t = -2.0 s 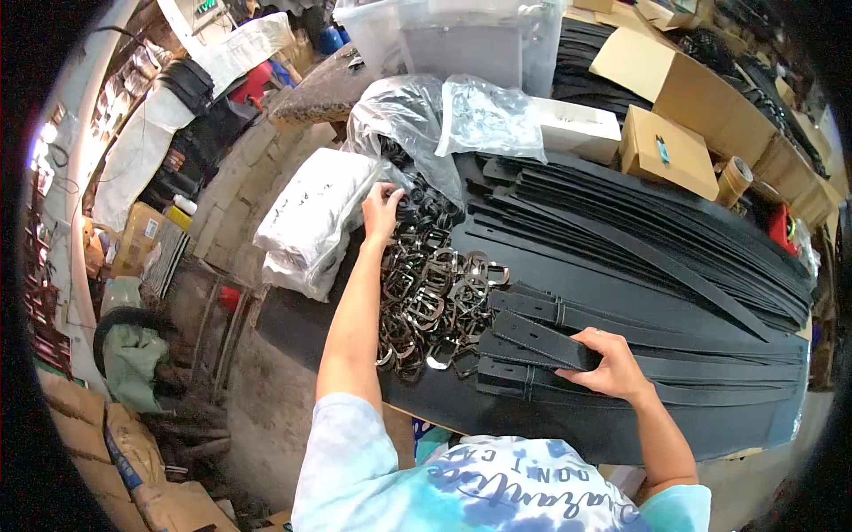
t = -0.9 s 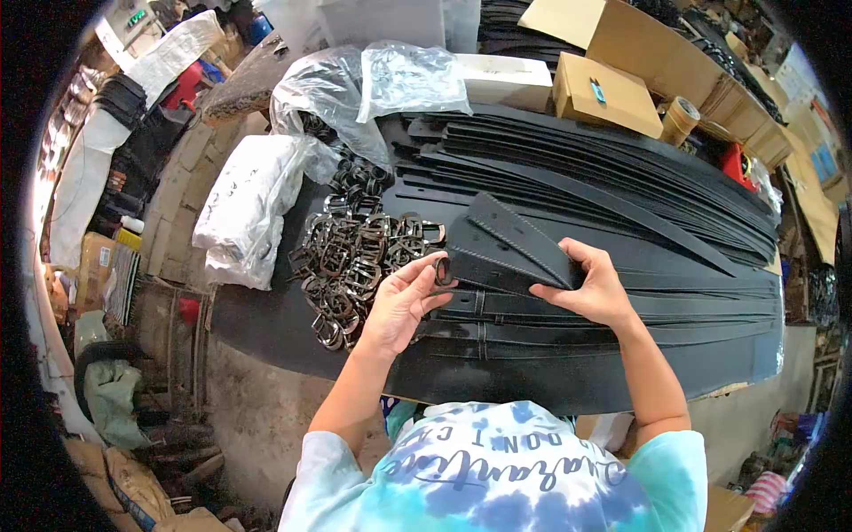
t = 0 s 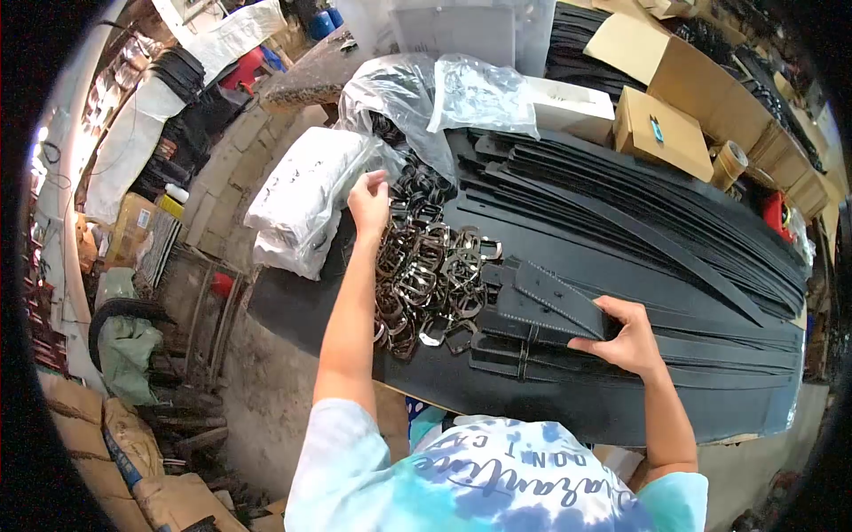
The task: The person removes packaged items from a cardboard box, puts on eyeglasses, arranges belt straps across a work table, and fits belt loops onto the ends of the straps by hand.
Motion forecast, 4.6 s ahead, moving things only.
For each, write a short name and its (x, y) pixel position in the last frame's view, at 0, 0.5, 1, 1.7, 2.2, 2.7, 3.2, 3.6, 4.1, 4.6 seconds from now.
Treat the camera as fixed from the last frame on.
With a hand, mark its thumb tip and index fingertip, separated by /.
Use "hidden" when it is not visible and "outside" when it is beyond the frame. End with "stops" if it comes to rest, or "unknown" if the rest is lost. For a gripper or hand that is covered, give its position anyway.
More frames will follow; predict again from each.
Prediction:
bunch of black belt straps: (583, 315) (583, 320) (592, 320) (621, 283) (628, 289) (612, 310) (583, 314) (585, 321) (590, 336) (565, 339)
handful of black belt loops: hidden (393, 185) (408, 204) (541, 292) (548, 312) (565, 329) (479, 329) (478, 337) (495, 357) (521, 412)
left hand: (388, 181)/(385, 174) (402, 191)/(392, 177) (401, 185)/(408, 189) (540, 275)/(546, 273) (553, 293)/(559, 287) (586, 323)/(583, 317) (465, 314)/(490, 315) (496, 325)/(501, 314) (506, 331)/(505, 330) (534, 392)/(548, 386)
right hand: (574, 345)/(585, 316) (570, 348)/(579, 316) (580, 349)/(591, 319) (596, 305)/(611, 283) (606, 304)/(618, 283) (594, 323)/(609, 302) (570, 345)/(577, 321) (574, 344)/(583, 326) (576, 356)/(584, 332) (558, 360)/(566, 330)

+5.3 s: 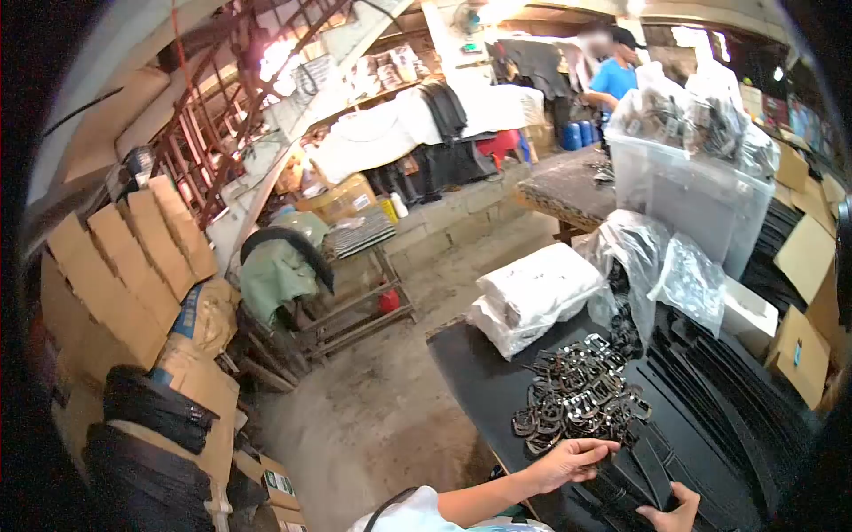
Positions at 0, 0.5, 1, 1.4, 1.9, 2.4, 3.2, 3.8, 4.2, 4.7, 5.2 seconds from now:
bunch of black belt straps: (658, 487) (680, 479) (705, 475) (693, 475) (671, 495) (673, 474) (695, 466) (687, 462) (685, 469) stops
handful of black belt loops: hidden hidden (640, 435) (632, 447) (622, 462) (612, 476) (622, 432) (629, 431) hidden hidden hidden
left hand: (603, 446)/(617, 441) (632, 434)/(640, 426) (642, 428)/(653, 423) (641, 446)/(646, 434) (635, 483)/(639, 475) (612, 474)/(626, 466) (618, 418)/(629, 421) (630, 421)/(635, 425) (652, 439)/(653, 441) (638, 340)/(639, 345) (636, 341)/(626, 345)
right hand: (642, 506)/(662, 485) (666, 491)/(682, 477) (687, 481)/(704, 468) (677, 487)/(693, 472) (659, 501)/(681, 479) (661, 484)/(682, 464) (677, 474)/(691, 464) (672, 473)/(685, 462) (669, 477)/(685, 468) (670, 479)/(688, 464) (668, 486)/(688, 465)

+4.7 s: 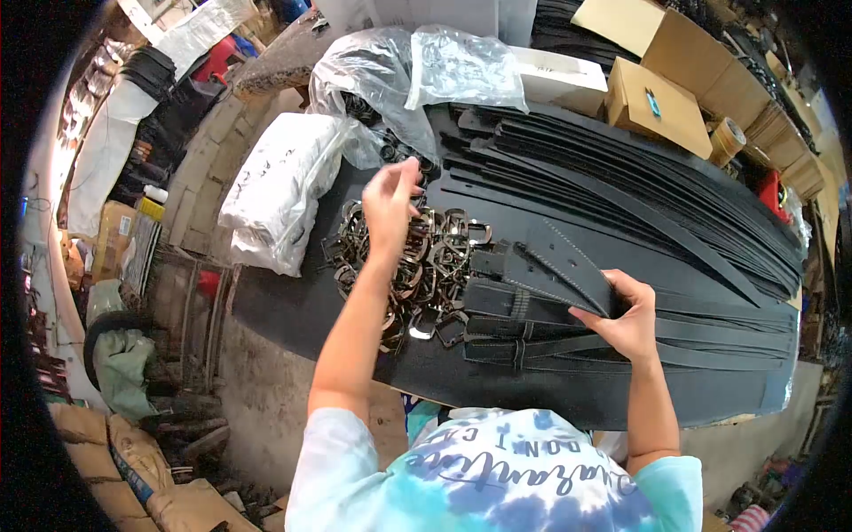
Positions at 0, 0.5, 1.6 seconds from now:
black belt loop: hidden (419, 169) (488, 266)
left hand: (411, 169)/(420, 171) (420, 164)/(411, 176) (485, 276)/(471, 224)

